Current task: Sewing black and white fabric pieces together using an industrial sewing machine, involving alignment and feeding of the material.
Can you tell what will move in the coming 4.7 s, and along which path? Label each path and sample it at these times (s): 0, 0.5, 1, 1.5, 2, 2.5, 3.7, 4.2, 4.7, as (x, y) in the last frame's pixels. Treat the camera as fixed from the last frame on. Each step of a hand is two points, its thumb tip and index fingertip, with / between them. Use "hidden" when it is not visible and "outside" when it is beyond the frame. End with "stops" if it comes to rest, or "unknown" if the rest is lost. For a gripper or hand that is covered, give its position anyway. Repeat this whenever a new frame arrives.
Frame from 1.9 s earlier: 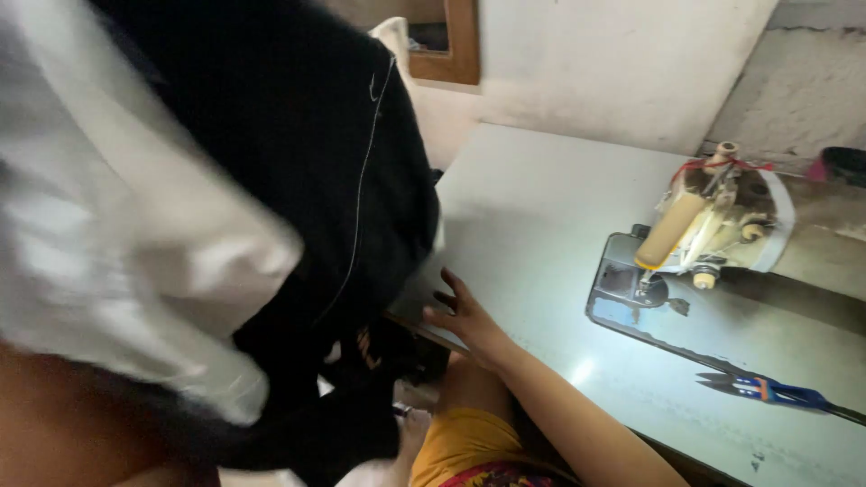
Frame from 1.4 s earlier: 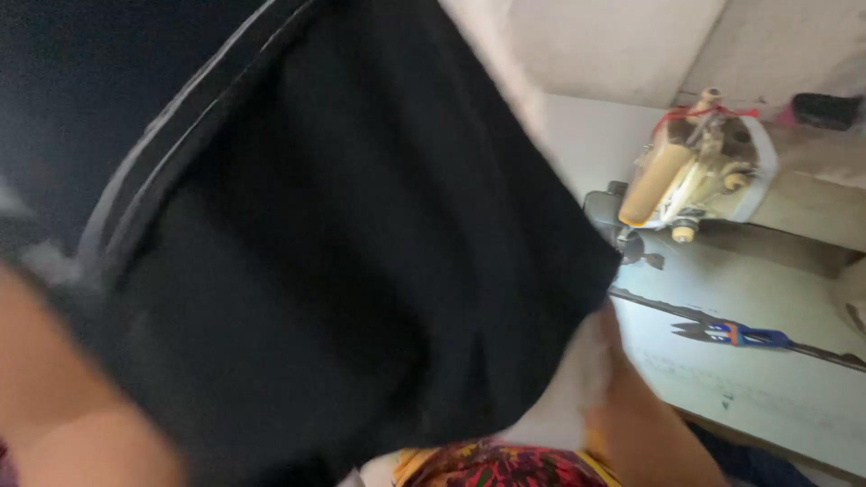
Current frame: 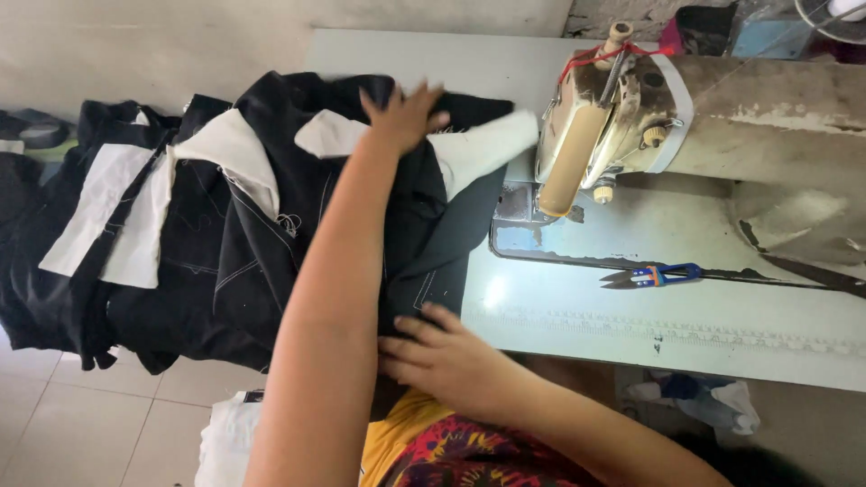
black shorts with white pocket linings: (372, 216) (354, 230) (370, 242) (371, 250) (361, 259) (367, 264) (331, 247) (333, 236) (366, 230)
left hand: (449, 113)/(440, 85) (403, 112)/(414, 95) (489, 151)/(482, 117) (362, 180)/(367, 159) (263, 221)/(294, 221) (277, 285)/(293, 269) unknown
right hand: (419, 377)/(380, 365) (402, 315)/(393, 307) (509, 309)/(509, 270) (482, 251)/(485, 209) (409, 311)/(409, 310) (396, 196)/(387, 162) (242, 192)/(228, 168) (267, 204)/(269, 194) (494, 368)/(497, 356)

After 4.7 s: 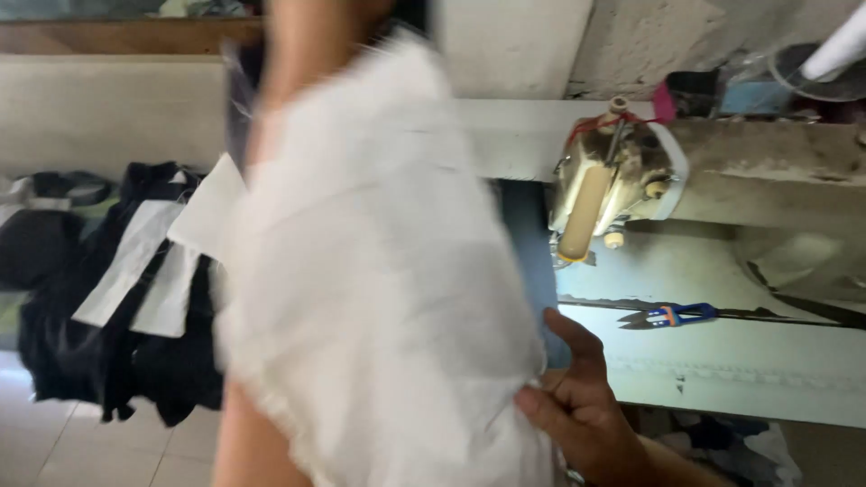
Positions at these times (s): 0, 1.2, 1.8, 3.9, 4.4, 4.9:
black shorts with white pocket linings: (399, 271) (389, 298) (386, 300) (414, 318) (414, 289) (428, 314)
right hand: (523, 399)/(525, 388) (526, 289)/(514, 283) (531, 293)/(523, 267) unknown

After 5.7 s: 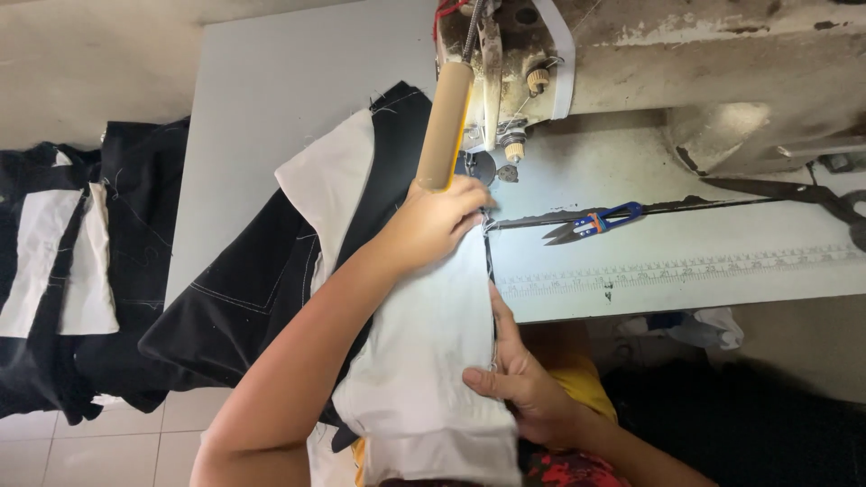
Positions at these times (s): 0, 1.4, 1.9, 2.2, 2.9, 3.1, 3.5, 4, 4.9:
black shorts with white pocket linings: (345, 284) (337, 269) (328, 246) (330, 239) (338, 240) (341, 235) (333, 239) (335, 232) (318, 221)
left hand: (478, 216)/(488, 208) (459, 280)/(473, 243) (455, 245)/(467, 209) (452, 232)/(468, 194) (440, 212)/(468, 194) (446, 204)/(468, 192) (464, 252)/(480, 215) (461, 258)/(473, 231) (449, 229)/(471, 197)
right hand: (464, 375)/(484, 288) (517, 225)/(485, 228) (505, 191)/(493, 190) (517, 243)/(506, 230) (413, 371)/(440, 385) (373, 351)/(378, 365) (521, 214)/(481, 201) (519, 200)/(495, 208) (498, 206)/(502, 187)

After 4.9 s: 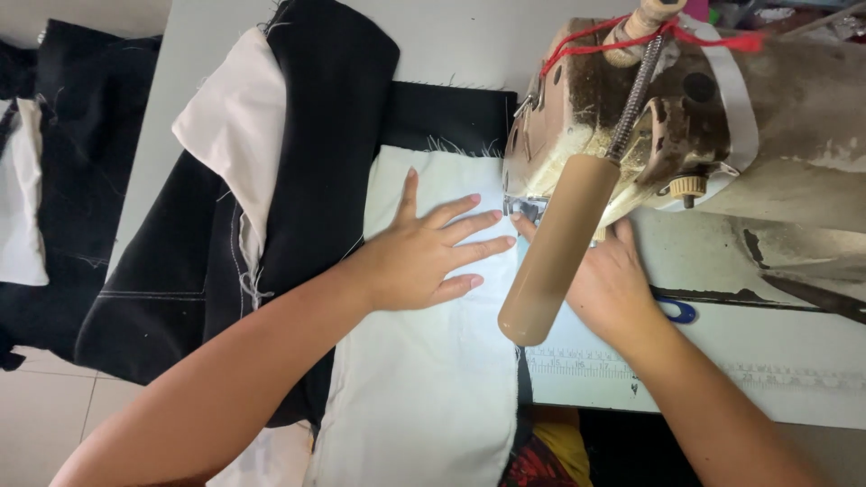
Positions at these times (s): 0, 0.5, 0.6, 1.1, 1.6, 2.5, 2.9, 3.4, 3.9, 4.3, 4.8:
black shorts with white pocket linings: (318, 237) (307, 271) (309, 273) (284, 299) (319, 285) (310, 265) (295, 245) (296, 237) (309, 224) (311, 239) (316, 233)
left hand: (476, 281)/(508, 244) (290, 251)/(241, 192) (196, 276)/(113, 243) (96, 128)/(66, 107) (484, 278)/(506, 262) (483, 363)/(504, 301) (479, 333)/(502, 277) (484, 306)/(503, 251) (497, 273)/(513, 219) outside/(462, 362) (227, 111)/(255, 91)
right hand: (535, 258)/(542, 234) (501, 459)/(481, 416) (502, 472)/(474, 422) outside/(427, 444) (446, 433)/(413, 420) (550, 281)/(509, 258) (544, 268)/(509, 241) (545, 250)/(507, 218) (520, 341)/(529, 345) (478, 441)/(462, 386) (446, 402)/(402, 388)

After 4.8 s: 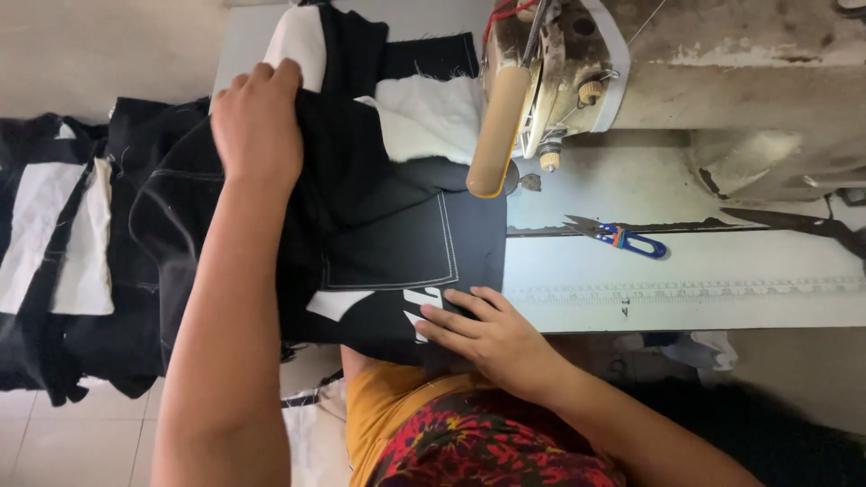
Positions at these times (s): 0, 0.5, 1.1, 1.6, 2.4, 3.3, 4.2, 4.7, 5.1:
black shorts with white pocket linings: (338, 203) (330, 192) (331, 192) (336, 210) (341, 210) (344, 191) (327, 187) (331, 207) (328, 210)
left hand: (266, 121)/(286, 104) (323, 95)/(330, 87) (350, 395)/(427, 351) (477, 218)/(477, 214) (491, 249)/(497, 212) (491, 244)/(498, 214) (430, 228)/(434, 188) (251, 214)/(258, 195) (475, 273)/(494, 258)
right hand: (458, 340)/(418, 325) (480, 348)/(506, 345) (501, 267)/(458, 258) (508, 327)/(523, 352) (535, 219)/(507, 200) (542, 208)/(503, 196) (498, 318)/(509, 283) (476, 368)/(457, 335) (488, 376)/(470, 343)

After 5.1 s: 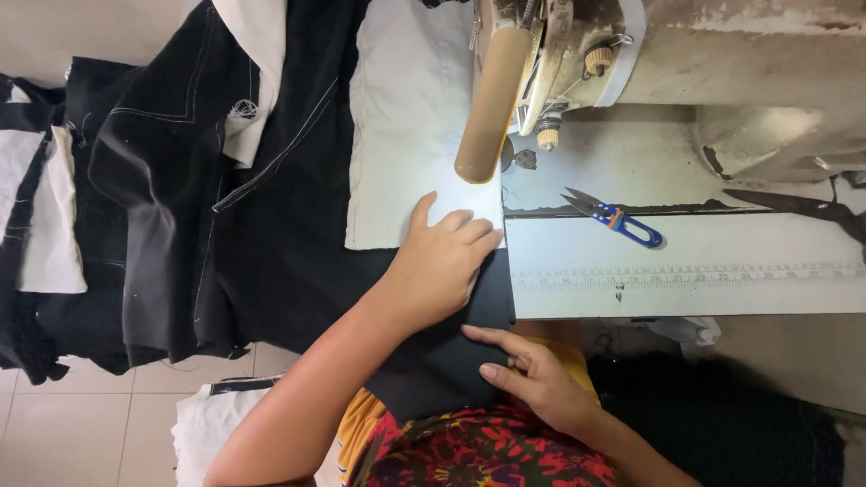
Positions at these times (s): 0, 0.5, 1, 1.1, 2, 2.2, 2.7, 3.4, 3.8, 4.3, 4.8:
black shorts with white pocket linings: (311, 189) (313, 179) (287, 184) (283, 175) (303, 167) (298, 162) (295, 159) (297, 160) (289, 157) (278, 150) (269, 153)
left hand: (470, 258)/(490, 242) (485, 298)/(495, 243) (481, 283)/(491, 225) (477, 266)/(489, 211) (484, 340)/(481, 252) (464, 331)/(477, 260) (470, 343)/(477, 262) (460, 293)/(477, 275) (448, 267)/(477, 252) (448, 222)/(476, 209) (451, 170)/(475, 161)
right hand: (483, 365)/(464, 330) (516, 359)/(498, 330) (509, 321)/(499, 317) (507, 316)/(495, 313) (495, 322)/(477, 315) (495, 316)/(477, 317) (502, 313)/(486, 318) (502, 314)/(469, 303) (525, 290)/(487, 255) (537, 254)/(487, 216) (570, 231)/(552, 194)

